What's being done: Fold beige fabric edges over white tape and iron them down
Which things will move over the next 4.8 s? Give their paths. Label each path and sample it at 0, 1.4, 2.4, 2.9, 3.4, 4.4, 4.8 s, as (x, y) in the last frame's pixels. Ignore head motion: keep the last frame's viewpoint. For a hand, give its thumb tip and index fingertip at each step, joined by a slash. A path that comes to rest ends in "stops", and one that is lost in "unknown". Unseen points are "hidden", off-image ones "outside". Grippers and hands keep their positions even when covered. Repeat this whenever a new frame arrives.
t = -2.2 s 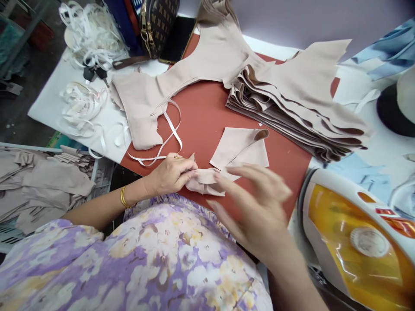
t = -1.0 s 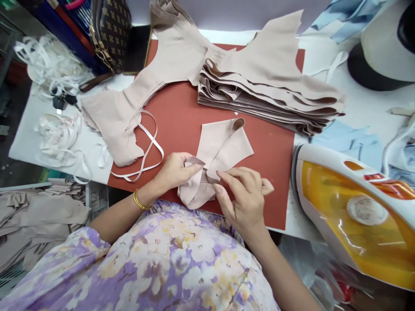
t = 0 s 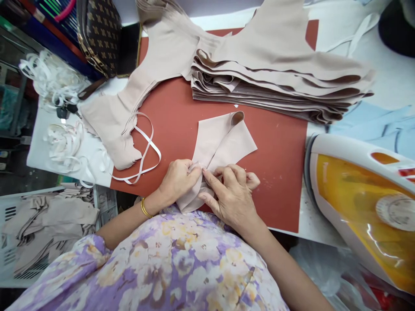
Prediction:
left hand: (199, 166)/(191, 178) (193, 166)/(189, 170) (195, 167)/(192, 171) (192, 164)/(191, 166) (191, 164)/(189, 163) (191, 168)/(193, 165) (193, 173)/(197, 168)
right hand: (199, 194)/(204, 170) (204, 177)/(204, 170) (204, 165)/(205, 170) stops

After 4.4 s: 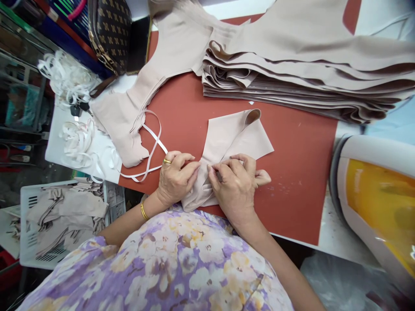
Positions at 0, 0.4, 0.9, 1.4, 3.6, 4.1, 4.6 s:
beige fabric piece: (225, 155) (225, 155) (225, 154) (225, 155) (221, 162) (218, 159) (218, 157)
yellow and white iron: (381, 199) (381, 199) (381, 199) (381, 199) hidden (284, 221) hidden
left hand: (199, 169)/(202, 166) (201, 173)/(206, 168) (201, 174)/(208, 169) (201, 172)/(205, 167) (202, 158)/(199, 160) (201, 157)/(199, 161) (198, 156)/(197, 162)

